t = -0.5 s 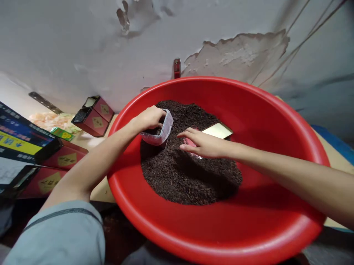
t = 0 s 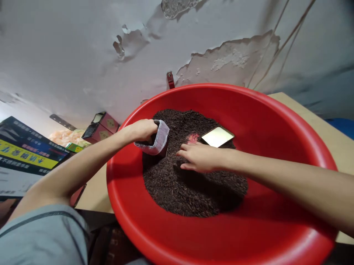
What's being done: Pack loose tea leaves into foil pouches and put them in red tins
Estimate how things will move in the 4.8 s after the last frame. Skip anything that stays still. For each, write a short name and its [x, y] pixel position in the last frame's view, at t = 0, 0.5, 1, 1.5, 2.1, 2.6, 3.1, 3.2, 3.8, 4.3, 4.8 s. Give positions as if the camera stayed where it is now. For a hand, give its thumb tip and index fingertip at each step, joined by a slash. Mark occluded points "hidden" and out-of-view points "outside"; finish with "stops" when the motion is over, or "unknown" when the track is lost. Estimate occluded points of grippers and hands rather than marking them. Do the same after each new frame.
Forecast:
red tea tin: [155, 144] [156, 144] [155, 144] [151, 144] [154, 143] [169, 149] stops
translucent plastic liner pouch: [155, 138] [155, 137] [154, 139] [151, 139] [153, 138] [168, 144] [166, 143] [166, 143] [166, 143] [166, 145] [168, 143]
left hand: [149, 137]/[152, 136] [149, 140]/[153, 140] [150, 135]/[152, 135] [148, 136]/[153, 134] [147, 123]/[153, 120] [159, 127]/[162, 127] [159, 129]/[158, 130] stops
right hand: [181, 166]/[179, 157] [183, 173]/[178, 165] [188, 167]/[184, 160] [193, 154]/[190, 150] [200, 137]/[190, 140] [202, 160]/[198, 155] [189, 168]/[197, 172] [189, 165]/[197, 171] [146, 97]/[156, 111] [137, 107]/[149, 122] [185, 133]/[189, 135]

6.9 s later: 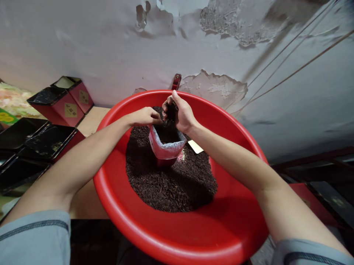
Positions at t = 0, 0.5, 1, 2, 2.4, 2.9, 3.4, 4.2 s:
right hand: [171, 84]/[168, 103] [187, 122]/[185, 125] [175, 167]/[177, 170] [190, 96]/[191, 109] [173, 91]/[171, 108] [181, 105]/[177, 118] [175, 167]/[177, 169] [186, 127]/[192, 138]

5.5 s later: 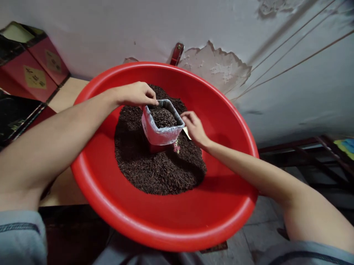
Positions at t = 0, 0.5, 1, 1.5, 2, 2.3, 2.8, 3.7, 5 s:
red tea tin: [162, 131] [161, 131] [162, 130] [162, 132] [162, 133] [162, 128] [170, 116] [192, 135] [187, 133]
translucent plastic liner pouch: [163, 123] [161, 123] [162, 122] [163, 124] [163, 124] [162, 120] [171, 109] [194, 132] [189, 128]
left hand: [158, 105]/[154, 108] [158, 105]/[153, 107] [158, 105]/[153, 108] [157, 106]/[153, 108] [157, 105]/[154, 108] [153, 103]/[153, 105] [162, 93]/[156, 95] [199, 129]/[201, 124] [148, 139]/[150, 134]
right hand: [181, 118]/[178, 119] [166, 153]/[169, 157] [181, 118]/[187, 128] [185, 37]/[173, 77] [175, 70]/[170, 89] [181, 129]/[183, 131] [161, 156]/[165, 157] [160, 159]/[165, 161] [208, 94]/[199, 114]

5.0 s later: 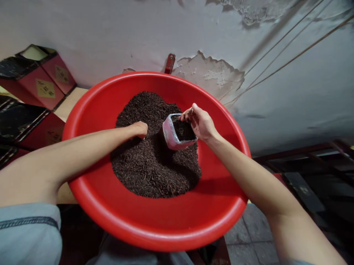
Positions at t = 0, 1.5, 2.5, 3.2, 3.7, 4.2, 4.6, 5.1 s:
translucent plastic liner pouch: [180, 132] [180, 132] [180, 132] [178, 131] [180, 128] [183, 124] [187, 120] [188, 119]
left hand: [144, 142]/[145, 138] [150, 143]/[151, 141] [148, 135]/[148, 135] [176, 115]/[168, 125] [172, 118]/[170, 129] [172, 117]/[172, 116] [172, 98]/[166, 95] [165, 102]/[168, 89]
right hand: [192, 99]/[187, 117] [195, 117]/[195, 117] [200, 154]/[197, 152] [190, 133]/[184, 137] [180, 118]/[180, 127] [194, 123]/[194, 118] [215, 101]/[217, 100] [224, 114]/[222, 99]

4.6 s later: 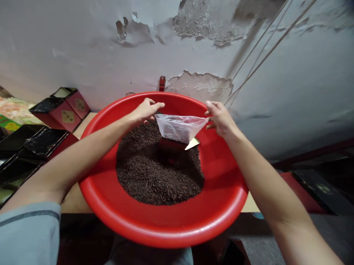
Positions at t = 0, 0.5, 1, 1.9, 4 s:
translucent plastic liner pouch: [180, 127] [180, 127] [177, 129] [172, 130] [185, 139]
black tin lid with gold underside: [192, 144] [192, 144] [192, 144] [192, 144] [192, 134]
left hand: [163, 111]/[159, 109] [157, 115]/[160, 104] [176, 129]/[180, 128] [174, 148]/[174, 118] [174, 148]/[182, 141]
right hand: [200, 109]/[204, 108] [211, 119]/[208, 106] [169, 138]/[169, 120] [171, 125]/[171, 123] [189, 136]/[188, 135]

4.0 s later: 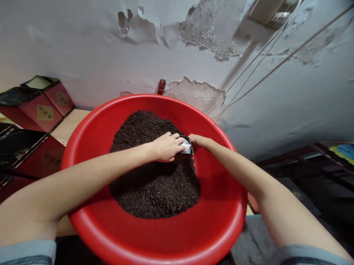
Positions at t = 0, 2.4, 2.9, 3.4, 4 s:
red tea tin: [180, 152] outside [278, 203] [284, 205] [279, 245]
black tin lid with gold underside: [189, 140] outside [298, 199] [304, 201] hidden
left hand: [174, 156]/[182, 149] outside [275, 218]/[309, 204] [276, 214]/[301, 199] [182, 130]/[177, 135]

